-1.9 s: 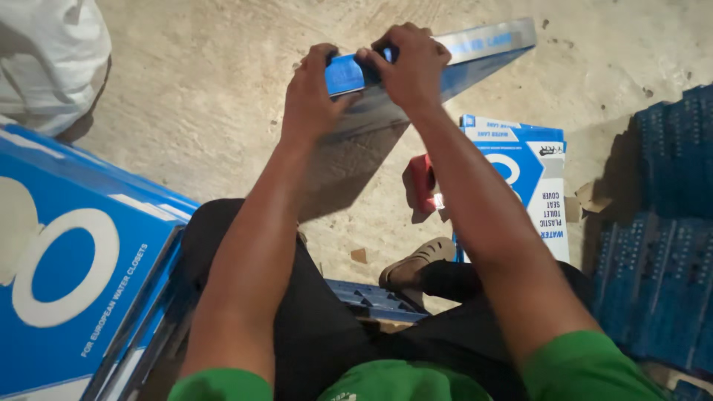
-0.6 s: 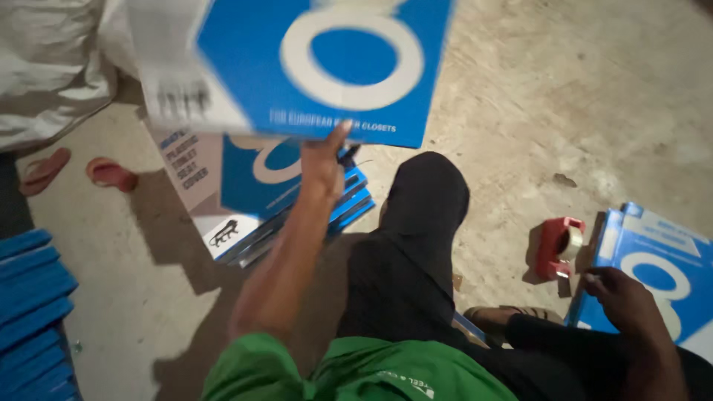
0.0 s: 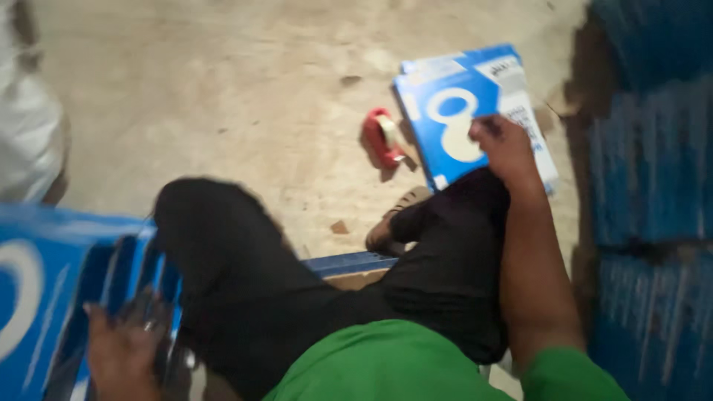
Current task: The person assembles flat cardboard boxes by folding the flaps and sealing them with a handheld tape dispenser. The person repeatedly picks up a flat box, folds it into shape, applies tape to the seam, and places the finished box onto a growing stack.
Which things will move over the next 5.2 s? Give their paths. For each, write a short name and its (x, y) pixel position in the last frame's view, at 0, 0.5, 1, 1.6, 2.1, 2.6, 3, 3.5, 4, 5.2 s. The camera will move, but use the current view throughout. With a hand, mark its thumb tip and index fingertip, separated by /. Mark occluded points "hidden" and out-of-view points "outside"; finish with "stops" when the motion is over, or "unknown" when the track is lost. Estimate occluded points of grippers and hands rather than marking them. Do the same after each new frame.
blue and white toilet seat cover box: (474, 125) (474, 125) (540, 80) (597, 8) (300, 3) (290, 99) (248, 135) (254, 128) (247, 142) (281, 135)
left hand: (117, 302)/(125, 303) (104, 258)/(87, 268) unknown
right hand: (474, 135)/(477, 130) (435, 208)/(462, 193) (446, 212)/(451, 193) (572, 120)/(573, 106) (362, 154)/(391, 93) (373, 39)/outside (322, 115)/(311, 89) (321, 110)/(305, 70) (286, 117)/(286, 88) (439, 116)/(458, 45)

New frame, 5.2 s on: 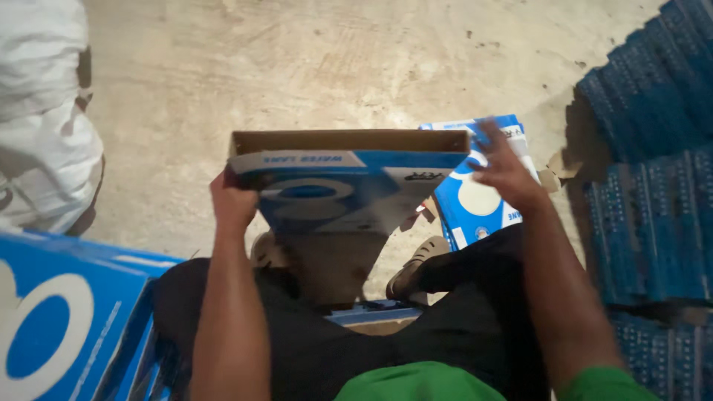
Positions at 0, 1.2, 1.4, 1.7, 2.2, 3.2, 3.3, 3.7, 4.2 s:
blue and white toilet seat cover box: (345, 184) (347, 164) (347, 165) (348, 172) (352, 170) (354, 190) (352, 193) (352, 182) (356, 174)
left hand: (269, 176)/(256, 162) (260, 147)/(249, 140) (256, 142)/(249, 143) (263, 145)/(226, 139) (292, 150)/(243, 142) (311, 199)/(304, 150) (310, 202)/(306, 159) (302, 170)/(313, 139) (348, 167)/(363, 138)
right hand: (466, 175)/(482, 119) (435, 127)/(438, 117) (437, 122)/(439, 117) (428, 128)/(454, 120) (406, 128)/(453, 96) (404, 162)/(392, 148) (401, 179)/(387, 149) (391, 163)/(382, 133) (409, 156)/(399, 116)

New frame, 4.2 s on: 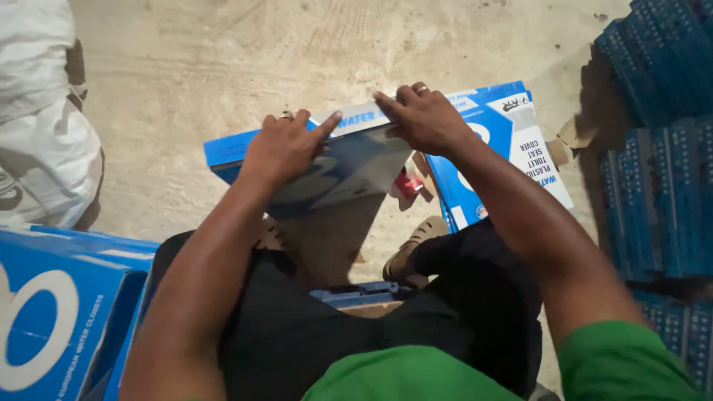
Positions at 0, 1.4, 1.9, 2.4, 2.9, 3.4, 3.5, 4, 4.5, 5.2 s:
blue and white toilet seat cover box: (334, 158) (324, 144) (321, 147) (323, 147) (319, 149) (325, 141) (325, 138) (326, 146) (329, 149) (331, 148)
left hand: (324, 151)/(338, 119) (293, 164)/(312, 136) (296, 163)/(313, 136) (293, 165)/(313, 136) (292, 169)/(312, 141) (299, 149)/(335, 128) (302, 144)/(337, 125) (309, 143)/(344, 124) stops
right hand: (389, 135)/(375, 93) (406, 187)/(411, 191) (410, 192)/(423, 199) (423, 204)/(429, 205) (417, 212)/(424, 211) (404, 162)/(402, 167) (407, 140)/(405, 144) (396, 114)/(398, 125) (396, 125)/(426, 121) (392, 109)/(421, 87)

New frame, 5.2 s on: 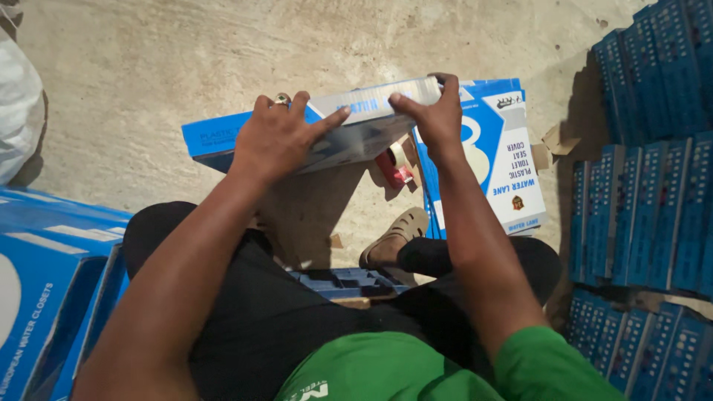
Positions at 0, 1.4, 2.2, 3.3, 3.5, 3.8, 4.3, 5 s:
blue and white toilet seat cover box: (329, 131) (317, 108) (283, 119) (280, 123) (285, 122) (282, 115) (316, 100) (323, 94)
left hand: (309, 127)/(347, 112) (241, 155)/(249, 121) (197, 159)/(223, 116) (201, 143)/(219, 114) (201, 143)/(220, 111) (210, 139)/(217, 112) (250, 133)/(251, 104) (268, 134)/(262, 103)
right hand: (397, 97)/(431, 77) (413, 172)/(418, 167) (399, 182)/(403, 183) (410, 194)/(416, 196) (409, 193)/(408, 196) (401, 211)/(408, 213) (315, 128)/(318, 134) (291, 106)/(305, 123)

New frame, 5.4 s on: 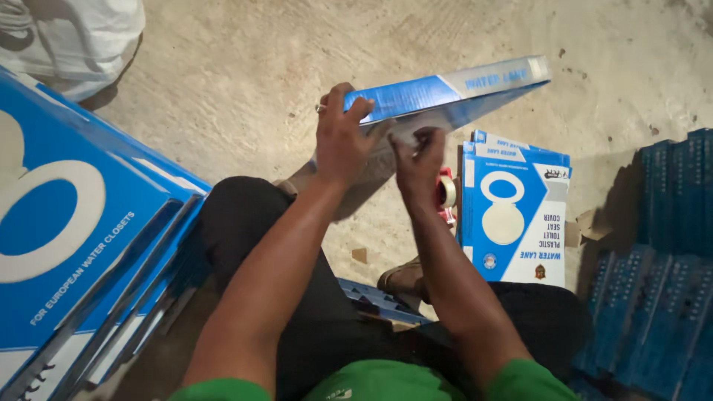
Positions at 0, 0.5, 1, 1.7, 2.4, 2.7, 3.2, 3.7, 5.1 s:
blue and white toilet seat cover box: (423, 117) (406, 124) (411, 120) (395, 110) outside outside outside (17, 165) (17, 165)
blue and white toilet seat cover box: (518, 223) (518, 223) (518, 223) (518, 223) (518, 223) (518, 223) (518, 223) (518, 223) (541, 14)
left hand: (388, 126)/(371, 104) (380, 135)/(369, 108) (367, 136)/(363, 99) (369, 125)/(372, 73) (209, 97)/(177, 78) (21, 239)/(31, 222) (42, 272)/(77, 250) (188, 175)/(162, 164) (534, 85)/(520, 3)
right hand: (389, 134)/(416, 128) (397, 83)/(409, 80) (391, 129)/(402, 78) (474, 228)/(486, 208) (462, 202)/(467, 188) (454, 209)/(459, 192) (490, 222)/(497, 205) (477, 269)/(513, 270) (511, 238)/(536, 212)

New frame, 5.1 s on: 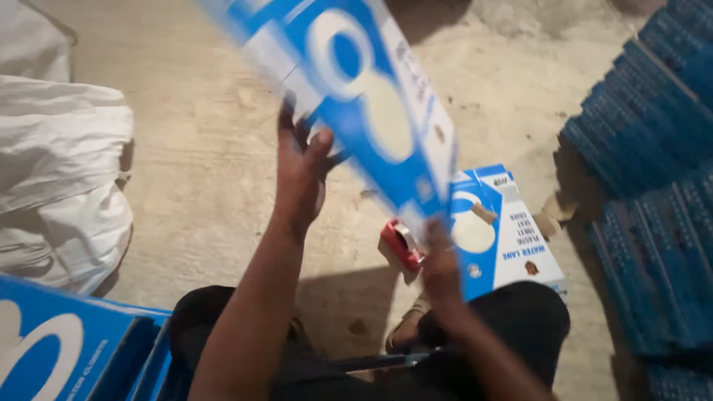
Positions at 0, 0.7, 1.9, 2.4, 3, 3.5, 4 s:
blue and white toilet seat cover box: (362, 100) (344, 199) (297, 214) (314, 221) (345, 203) (332, 211) (318, 214)
left hand: (323, 144)/(298, 111) (273, 213)/(278, 200) (266, 213)/(209, 206) (272, 217)/(229, 203) (276, 223)/(256, 201) (262, 224)/(252, 211) (243, 227)/(231, 213)
right hand: (438, 246)/(439, 217) (375, 177)/(373, 136) (293, 205)/(292, 193) (291, 220)/(285, 202) (270, 223)/(259, 213) (427, 201)/(426, 162) (408, 200)/(405, 177)

